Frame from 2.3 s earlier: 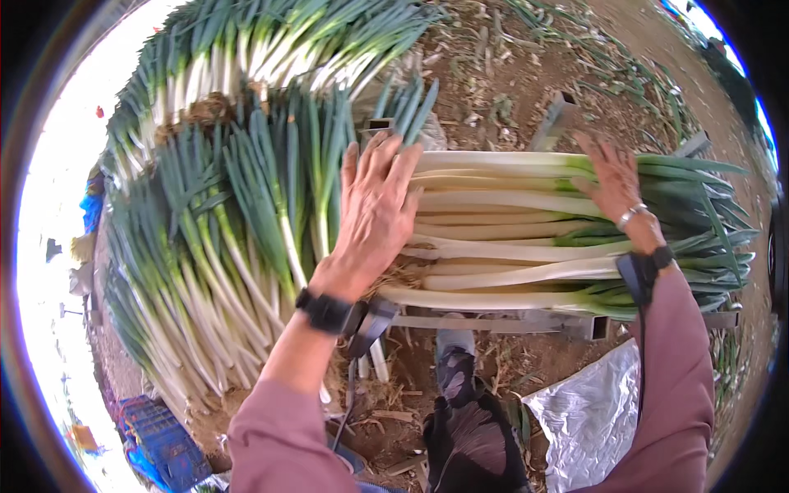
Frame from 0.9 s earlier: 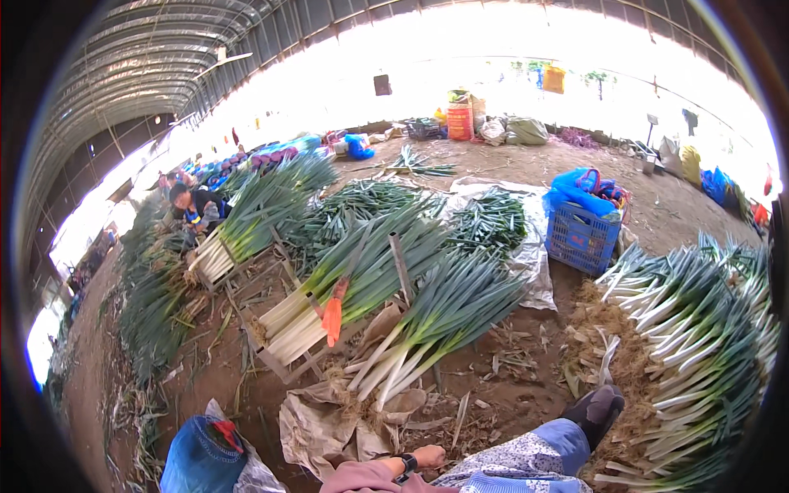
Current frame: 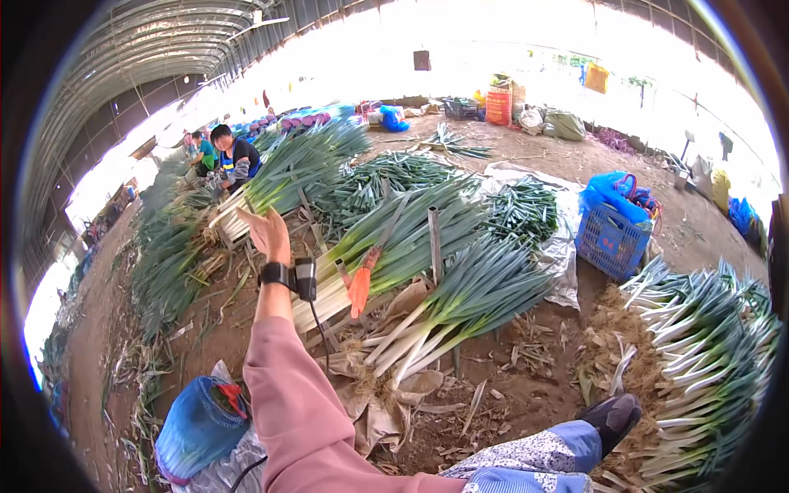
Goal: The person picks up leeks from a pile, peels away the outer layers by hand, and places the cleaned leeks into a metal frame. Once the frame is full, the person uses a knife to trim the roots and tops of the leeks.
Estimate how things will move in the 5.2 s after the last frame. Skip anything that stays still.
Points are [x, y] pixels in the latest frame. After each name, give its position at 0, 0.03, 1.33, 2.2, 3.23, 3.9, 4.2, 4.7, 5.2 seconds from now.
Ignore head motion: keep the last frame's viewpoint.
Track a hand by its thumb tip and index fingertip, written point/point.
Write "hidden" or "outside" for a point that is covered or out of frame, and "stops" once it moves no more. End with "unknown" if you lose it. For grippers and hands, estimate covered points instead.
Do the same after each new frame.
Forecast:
left hand: [261, 210]/[226, 210] [259, 214]/[225, 213] [314, 284]/[285, 280] [320, 313]/[294, 308] [379, 369]/[349, 358] [401, 395]/[373, 385] [407, 402]/[382, 386] [405, 406]/[383, 389] [404, 411]/[384, 397]

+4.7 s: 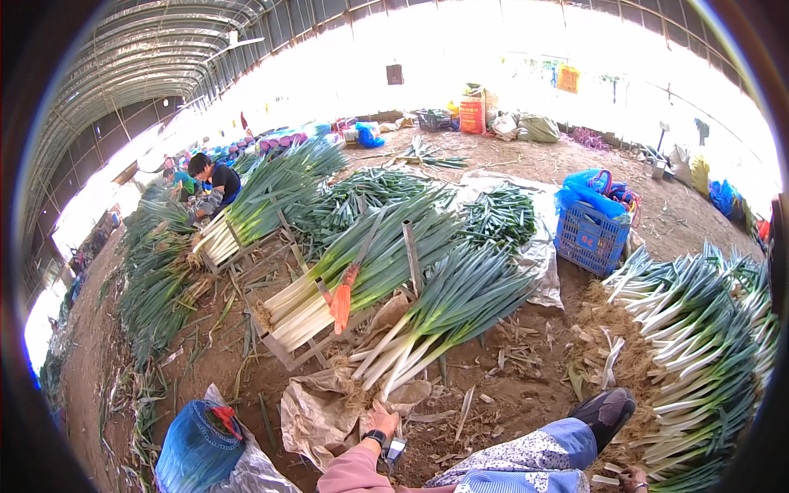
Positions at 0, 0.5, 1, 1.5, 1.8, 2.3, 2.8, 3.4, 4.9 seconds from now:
left hand: [397, 415]/[374, 401] [397, 420]/[376, 408] [397, 420]/[377, 409] [400, 418]/[381, 407] [395, 414]/[374, 402] [357, 387]/[328, 381] [315, 344]/[285, 345] [311, 325]/[280, 323] [405, 414]/[385, 401]
right hand: [620, 477]/[622, 473] [619, 478]/[622, 475] [618, 478]/[621, 475] [619, 476]/[621, 473] [620, 475]/[621, 472] [619, 476]/[621, 473] [620, 476]/[622, 473] [620, 474]/[623, 471] outside/[623, 490]

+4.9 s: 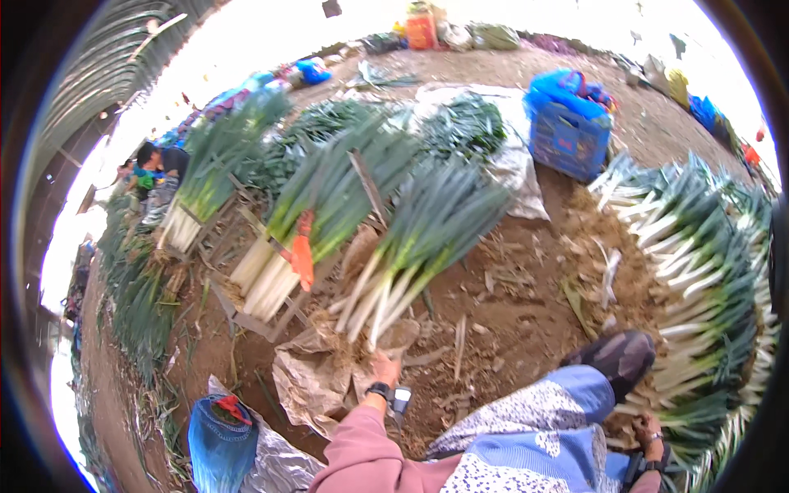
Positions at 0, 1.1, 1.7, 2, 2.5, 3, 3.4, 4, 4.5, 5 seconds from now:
left hand: [399, 360]/[377, 349] [391, 366]/[371, 356] [388, 368]/[369, 358] [387, 370]/[367, 361] [388, 371]/[368, 361] [388, 371]/[367, 361] [389, 373]/[368, 363] [390, 374]/[371, 364] [390, 375]/[371, 365] [420, 330]/[398, 310]
right hand: [632, 428]/[634, 422] [634, 412]/[635, 408] [632, 411]/[635, 407] [633, 412]/[633, 410] [630, 413]/[632, 410] [632, 413]/[633, 409] [631, 412]/[634, 407] [632, 409]/[635, 404] [633, 407]/[635, 402] [629, 414]/[635, 408]

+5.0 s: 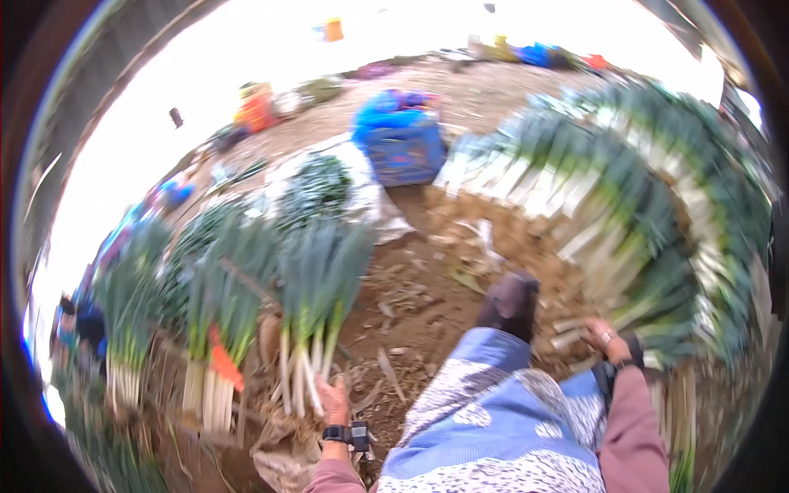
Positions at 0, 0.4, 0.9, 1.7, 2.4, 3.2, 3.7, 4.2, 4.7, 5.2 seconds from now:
single leek: hidden hidden hidden [596, 275] [602, 275] [543, 169] [507, 161] hidden hidden hidden
left hand: [348, 376]/[323, 368] [409, 287]/[387, 260] [613, 245]/[611, 219] [637, 295]/[642, 280] [605, 290]/[600, 298] [481, 237]/[483, 243] [505, 190]/[500, 181] [618, 301]/[617, 301] [619, 332]/[615, 337] [616, 327]/[612, 334]
right hand: [584, 337]/[587, 329] [601, 362]/[603, 355] [611, 405]/[614, 399] [585, 290]/[596, 292] [589, 315]/[576, 324] [575, 156]/[577, 154] [588, 350]/[582, 352] [593, 386]/[587, 389] [613, 364]/[615, 376] [626, 366]/[635, 382]

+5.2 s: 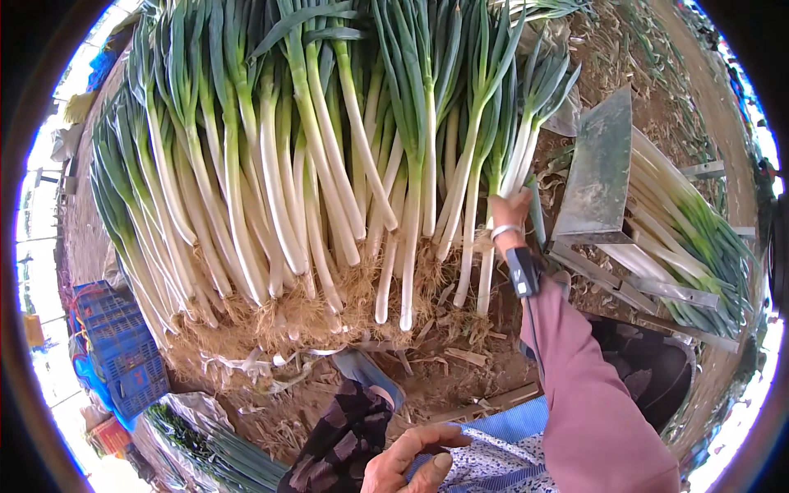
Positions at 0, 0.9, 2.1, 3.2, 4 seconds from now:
small bunch of leeks: [526, 138] [502, 202] [404, 478] [428, 492] [428, 481]
left hand: [451, 456]/[457, 431] [410, 405]/[394, 369] outside outside outside
right hand: [494, 195]/[526, 187] [437, 305]/[468, 273] [404, 298]/[404, 231] [443, 321]/[442, 247] [427, 302]/[423, 224]

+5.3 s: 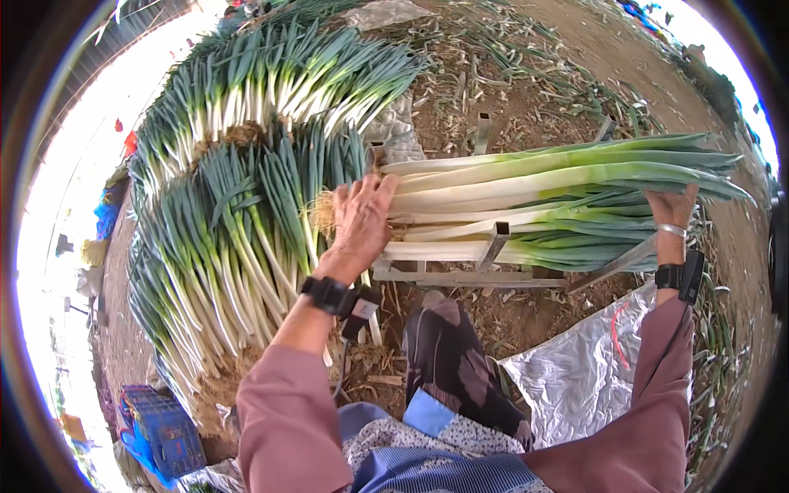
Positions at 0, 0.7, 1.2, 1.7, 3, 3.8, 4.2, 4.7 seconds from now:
small bunch of leeks: [542, 180] [512, 193] [509, 196] [502, 192] [508, 197] [507, 194] [502, 195] [509, 213]
left hand: [373, 215]/[393, 184] [393, 225]/[396, 190] [417, 265]/[424, 246] [428, 221]/[432, 210] [393, 238]/[395, 238] [396, 253]/[395, 249] [396, 255]/[395, 251] [395, 247]/[395, 233]
right hand: [690, 173]/[670, 156] [556, 187]/[557, 173] [532, 203]/[524, 191] [534, 202]/[523, 187] [494, 236]/[491, 225] [510, 218]/[506, 205] [522, 207]/[515, 193] [516, 238]/[508, 225]

